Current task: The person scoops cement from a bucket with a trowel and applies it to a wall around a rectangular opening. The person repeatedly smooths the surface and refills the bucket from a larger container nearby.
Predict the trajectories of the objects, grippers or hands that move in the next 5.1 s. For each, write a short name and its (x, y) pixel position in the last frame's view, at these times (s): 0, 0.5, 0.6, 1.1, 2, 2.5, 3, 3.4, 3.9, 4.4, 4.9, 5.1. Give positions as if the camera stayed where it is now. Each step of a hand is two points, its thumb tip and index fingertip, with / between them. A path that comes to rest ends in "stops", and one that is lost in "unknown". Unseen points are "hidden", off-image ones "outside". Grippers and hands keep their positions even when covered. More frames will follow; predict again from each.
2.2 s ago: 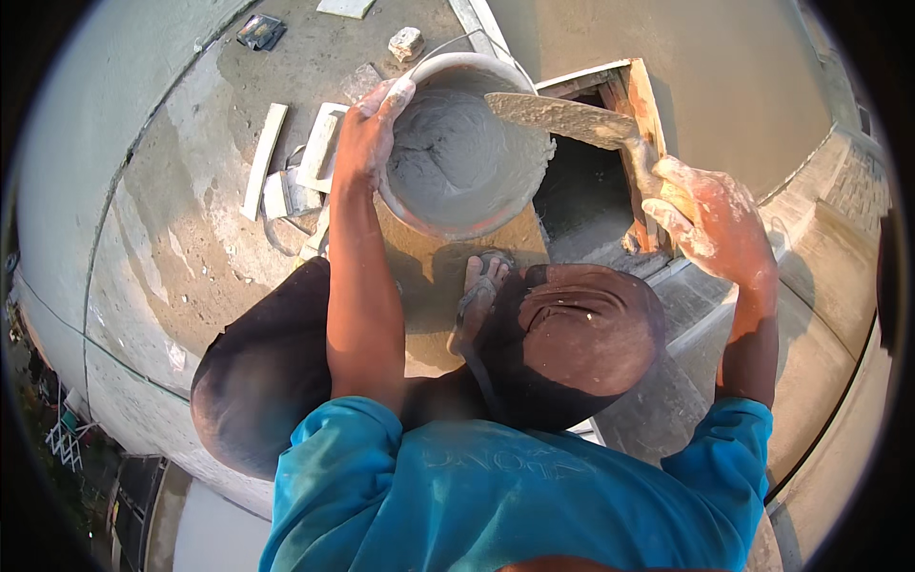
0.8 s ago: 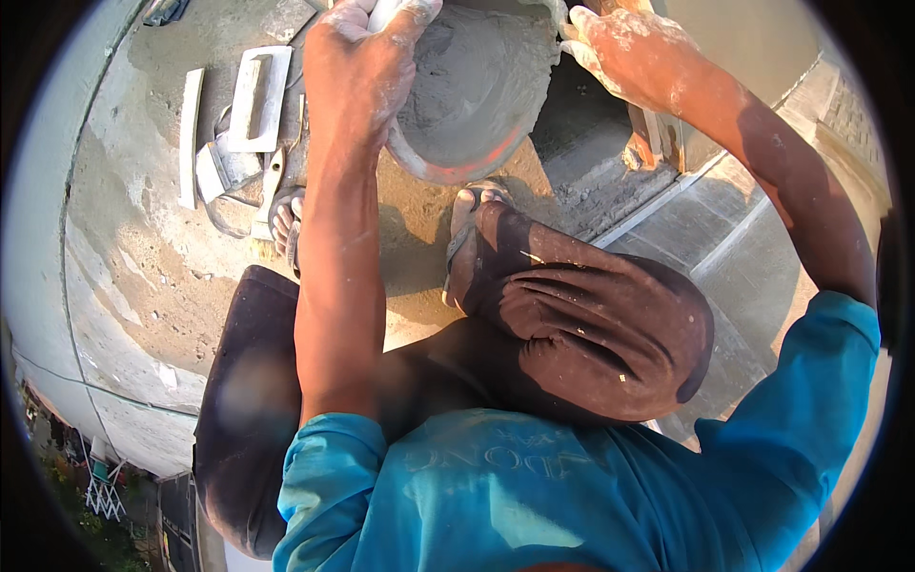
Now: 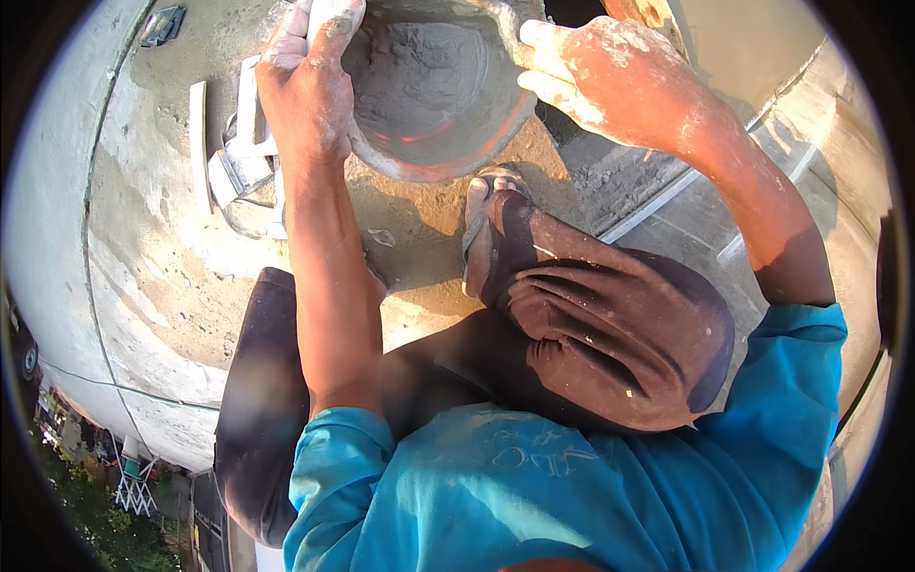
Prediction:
cement-coated orange bucket: (436, 79) (474, 74) (459, 76) (440, 74) (419, 76) (431, 71) (419, 72) (410, 83) (420, 79) stops
wooden-handled cement trowel: (500, 20) (546, 32) (553, 34) (488, 60) (448, 75) (450, 118) (449, 64) (445, 65) (459, 84) (449, 91) (446, 85) (477, 88)
left hand: (355, 5)/outside outside outside outside (315, 15)/outside (321, 9)/outside (306, 16)/outside (296, 23)/(302, 6) (300, 20)/(308, 5) (311, 15)/outside stops
right hand: (527, 88)/(531, 70) (600, 45)/(597, 28) (576, 65)/(591, 66) (504, 115)/(525, 105) (484, 148)/(496, 127) (490, 192)/(500, 166) (507, 140)/(515, 127) (498, 134)/(506, 118) (519, 160)/(524, 152) (517, 147)/(524, 140) (508, 155)/(519, 153) (519, 146)/(527, 148)

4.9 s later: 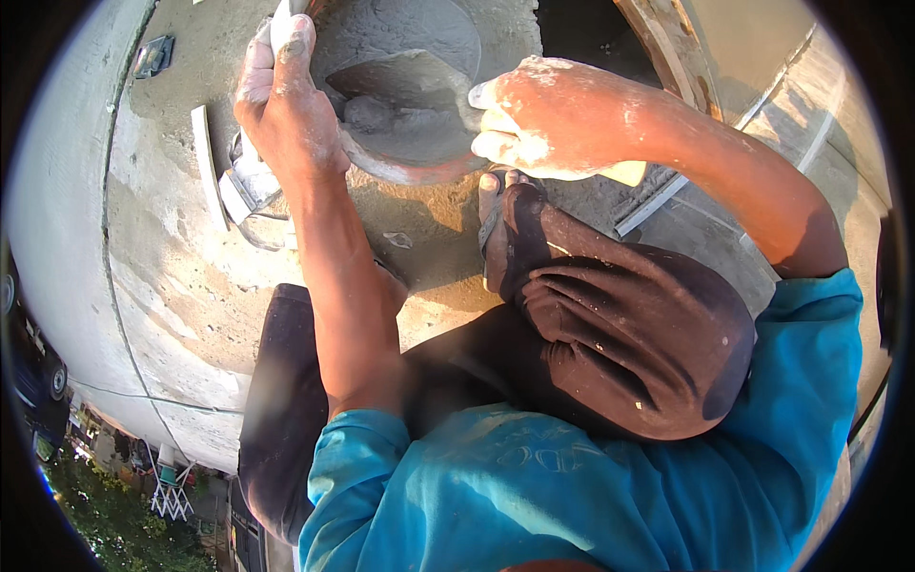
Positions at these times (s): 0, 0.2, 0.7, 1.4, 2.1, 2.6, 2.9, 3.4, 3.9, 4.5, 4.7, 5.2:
cement-coated orange bucket: (415, 74) (411, 74) (420, 76) (385, 57) (369, 60) (398, 73) (415, 67) (441, 86) (420, 67) (389, 87) (393, 88) (407, 96)
wooden-handled cement trowel: (440, 82) (472, 81) (462, 93) (631, 55) (673, 58) outside (364, 41) (515, 92) (478, 94) (612, 102) (624, 35) (599, 16)
left hand: (295, 24)/(298, 8) (292, 29)/(294, 11) (292, 28)/(293, 14) (240, 53)/(260, 35) (240, 63)/(244, 55) (277, 25)/(288, 11) (292, 14)/(293, 0) (345, 3)/outside (330, 10)/outside (264, 111)/(264, 94) (268, 108)/(264, 89) (303, 71)/(290, 29)
right hand: (512, 149)/(525, 144) (522, 139)/(532, 139) (518, 140)/(527, 141) (701, 106)/(686, 104) (685, 108)/(687, 89) (509, 58)/(488, 30) (537, 48)/(504, 20) (552, 113)/(581, 140) (551, 149)/(541, 114) (647, 144)/(652, 120) (665, 100)/(668, 69) (697, 85)/(683, 37)

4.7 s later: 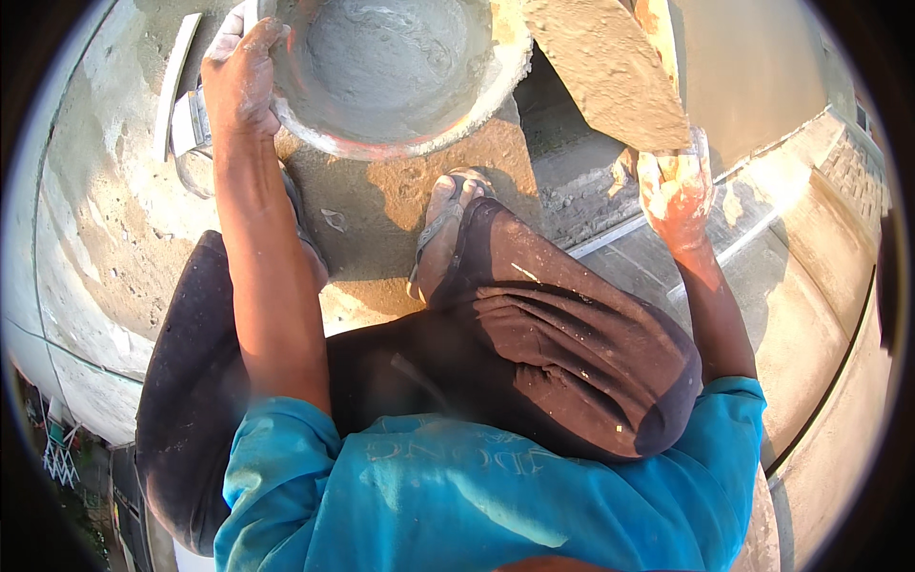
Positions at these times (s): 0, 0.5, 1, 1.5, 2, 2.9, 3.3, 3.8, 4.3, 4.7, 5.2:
cement-coated orange bucket: (393, 60) (424, 65) (459, 80) (476, 83) (454, 41) (277, 38) (309, 36) (277, 43) (271, 40) (256, 41) (264, 32)
wooden-handled cement trowel: (626, 89) (617, 66) (500, 74) (455, 108) (481, 117) (541, 107) (491, 76) (514, 99) (566, 102) (562, 115) (564, 110)
left hand: (267, 32)/(271, 12) outside outside outside outside (203, 12)/(206, 8) outside (210, 5)/(213, 1) (207, 13)/(214, 8) (188, 30)/(197, 25) (206, 28)/(224, 29)
right hand: (640, 154)/(655, 129) (680, 149)/(682, 108) (567, 105)/(577, 77) (498, 144)/(501, 122) (524, 172)/(501, 147) (548, 141)/(546, 130) (521, 108)/(525, 97) (547, 126)/(544, 122) (582, 146)/(592, 137) (568, 156)/(575, 154) (561, 154)/(568, 152)

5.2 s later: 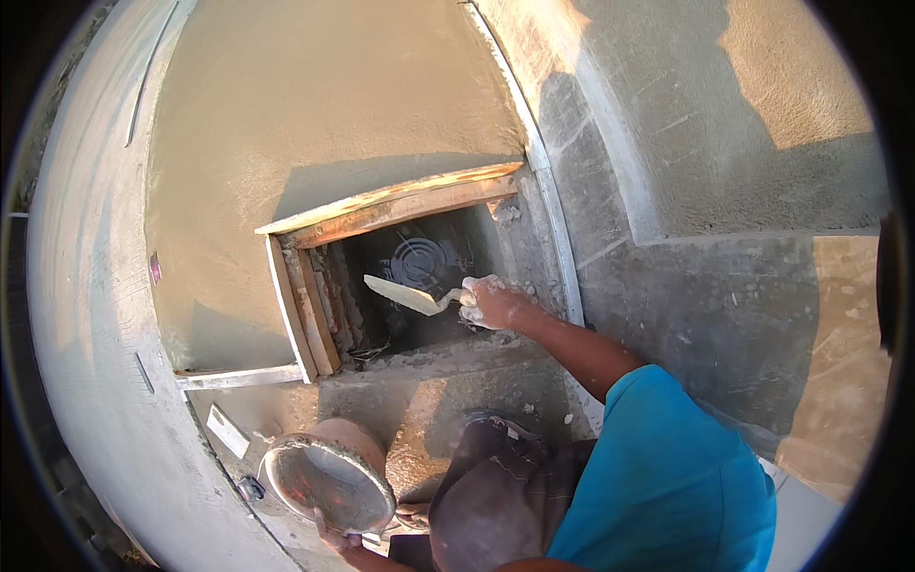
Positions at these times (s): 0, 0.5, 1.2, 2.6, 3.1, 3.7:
wooden-handled cement trowel: (423, 302) (419, 309) (264, 394) (225, 509) stops
long thin white strip: (538, 154) (538, 154) (538, 154) (547, 190) (531, 128) (534, 128)
left hand: (313, 515)/(319, 497) (329, 503)/(334, 499) (296, 469)/(303, 436) (230, 526)/(249, 513) (240, 520)/(254, 506) (244, 529)/(261, 521)
right hand: (465, 311)/(470, 292) (460, 321)/(466, 303) (352, 422)/(337, 372) (524, 244)/(530, 237) (533, 156)/(533, 151) (526, 150)/(525, 150)

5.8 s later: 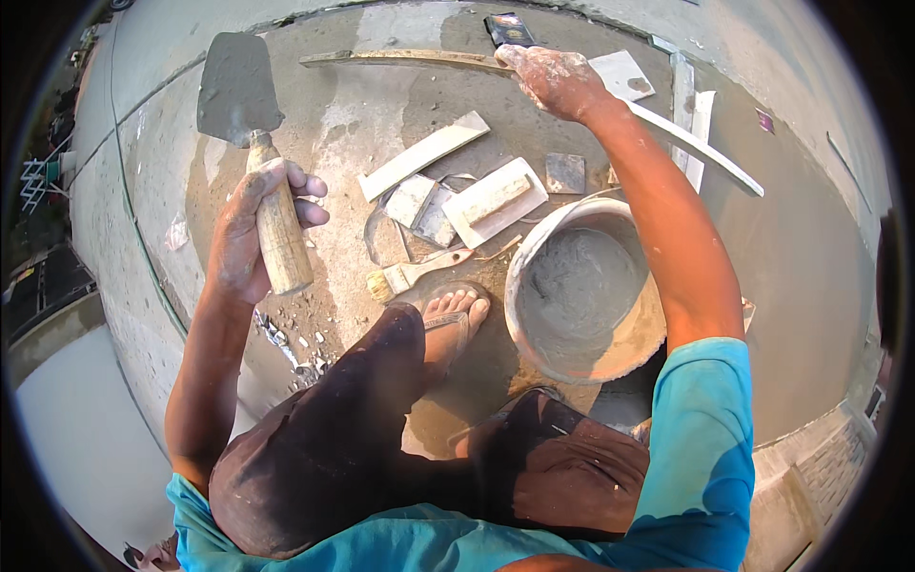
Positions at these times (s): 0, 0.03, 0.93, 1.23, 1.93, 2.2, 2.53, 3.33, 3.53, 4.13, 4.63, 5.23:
cement-coated orange bucket: (583, 290) (583, 290) (583, 290) (591, 294) (617, 336) (617, 342) (628, 355) (623, 346) (620, 336) (611, 319) (630, 366) (678, 405)
wooden-handled cement trowel: (257, 140) (245, 143) (730, 300) (680, 309) (643, 341) (623, 347) (597, 346) (646, 418) (661, 459) (711, 457) (710, 460) (690, 460)
long thin white strip: (550, 74) (532, 68) (666, 233) stops
left hand: (267, 165)/(297, 178) (262, 173)/(290, 184) (561, 244)/(534, 232) (566, 236)/(551, 225) (612, 309)/(607, 279) (610, 312)/(601, 283) (622, 324)/(611, 306) (609, 287)/(600, 270) (607, 272)/(602, 248) (593, 267)/(580, 234) (594, 345)/(608, 299) (662, 392)/(667, 365)
right hand: (528, 76)/(507, 49) (511, 75)/(489, 49) (706, 392)/(724, 342) (694, 387)/(705, 351) (637, 411)/(641, 389) (616, 409)/(626, 398) (584, 389)/(590, 367) (629, 452)/(612, 445) (635, 481)/(626, 473) (705, 458)/(702, 466) (711, 457)/(705, 468) (661, 488)/(670, 482)

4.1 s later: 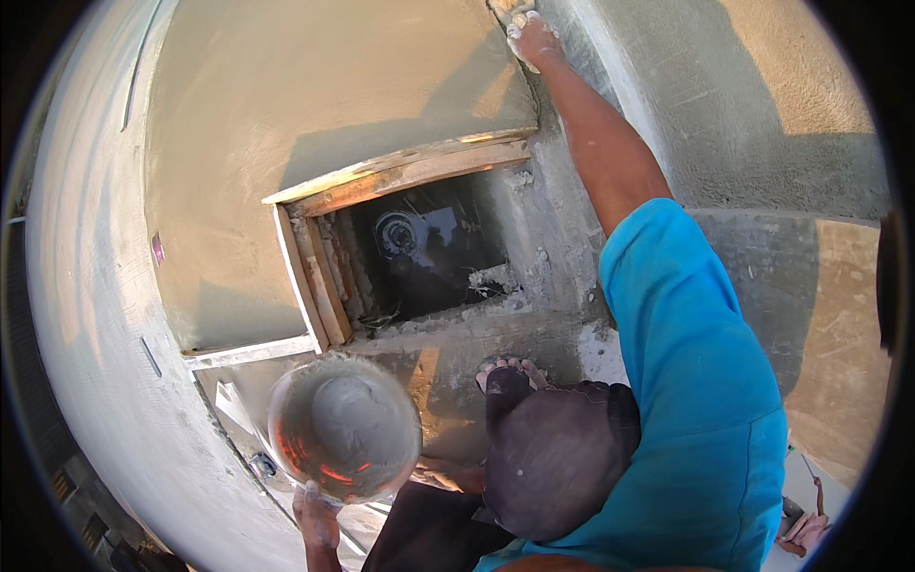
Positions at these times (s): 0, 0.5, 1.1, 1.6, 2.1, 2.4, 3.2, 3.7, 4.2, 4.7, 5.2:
cement-coated orange bucket: (345, 426) (353, 425) (370, 314) (372, 319) (356, 304) (360, 301) (374, 310) (337, 341) (287, 348) (257, 382) (246, 437)
wooden-handled cement trowel: (512, 11) (517, 11) (462, 167) (419, 268) (412, 302) (459, 195) (544, 55) (537, 85) (563, 56) outside outside
left hand: (312, 480)/(312, 462) (339, 494)/(321, 468) (355, 380)/(341, 361) (378, 369)/(344, 356) (355, 359)/(347, 353) (351, 362)/(338, 345) (360, 377)/(347, 360) (340, 404)/(329, 384) (287, 418)/(271, 392) (269, 465)/(253, 447) (269, 505)/(265, 500)
right hand: (516, 23)/(535, 13) (508, 16)/(534, 7) (527, 214)/(529, 161) (465, 316)/(464, 280) (464, 309)/(473, 325) (537, 213)/(513, 240) (538, 84)/(563, 74) (547, 88)/(567, 90) (541, 78)/(561, 72) (495, 12)/outside (492, 1)/outside

